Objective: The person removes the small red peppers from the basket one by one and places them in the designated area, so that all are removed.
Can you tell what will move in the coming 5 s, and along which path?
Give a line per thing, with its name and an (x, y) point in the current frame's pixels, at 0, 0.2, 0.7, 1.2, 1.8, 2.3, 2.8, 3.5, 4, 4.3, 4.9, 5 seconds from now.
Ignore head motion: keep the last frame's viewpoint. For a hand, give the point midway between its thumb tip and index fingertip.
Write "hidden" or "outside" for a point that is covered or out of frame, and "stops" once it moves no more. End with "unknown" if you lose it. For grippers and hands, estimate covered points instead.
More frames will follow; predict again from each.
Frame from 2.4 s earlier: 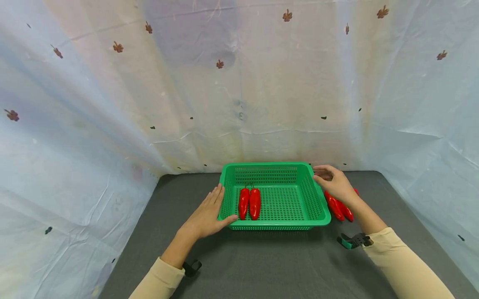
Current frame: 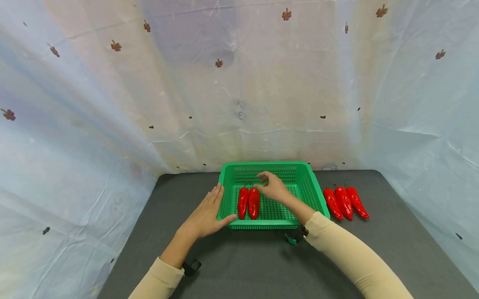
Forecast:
small red pepper: (254, 203) (254, 203) (254, 203) (254, 203) (254, 203) (258, 203) (259, 200) (269, 187) (287, 184) (298, 181) (329, 176) (335, 176)
right hand: (252, 183) (252, 187) (252, 191) (251, 194) (251, 197) (253, 197) (254, 194) (266, 181) (284, 178) (296, 175) (328, 170) (333, 170)

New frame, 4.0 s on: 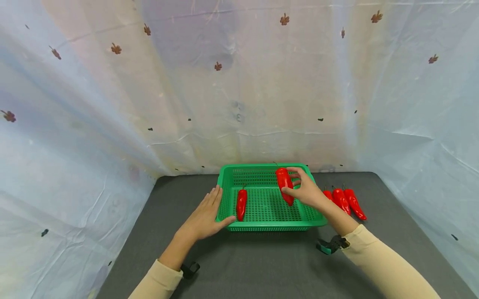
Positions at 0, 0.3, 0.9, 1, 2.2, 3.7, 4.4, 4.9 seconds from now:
small red pepper: (285, 185) (296, 183) (327, 177) (333, 177) (364, 194) (365, 203) stops
right hand: (282, 179) (295, 177) (326, 172) (331, 172) (365, 189) (364, 197) (357, 184) (338, 176)

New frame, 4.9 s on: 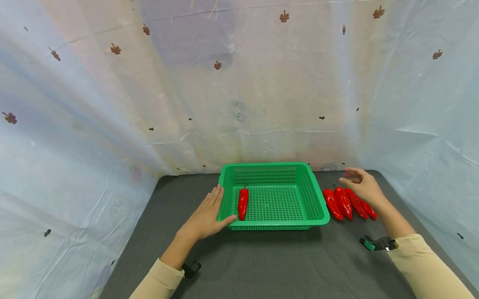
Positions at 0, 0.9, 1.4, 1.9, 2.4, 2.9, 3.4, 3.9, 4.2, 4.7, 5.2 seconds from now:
right hand: (340, 175) (302, 172) (282, 176) (266, 180) (253, 186) (244, 190) (240, 193) (240, 194) (240, 195) (240, 197) (240, 200)

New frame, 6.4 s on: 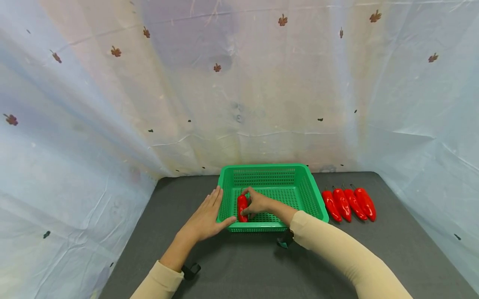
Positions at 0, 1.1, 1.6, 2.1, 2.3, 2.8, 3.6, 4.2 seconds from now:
small red pepper: (242, 208) (254, 192) (269, 186) (287, 183) (296, 181) (320, 178) (359, 182) (376, 190)
right hand: (238, 205) (251, 183) (266, 175) (286, 172) (296, 171) (320, 170) (359, 175) (379, 184)

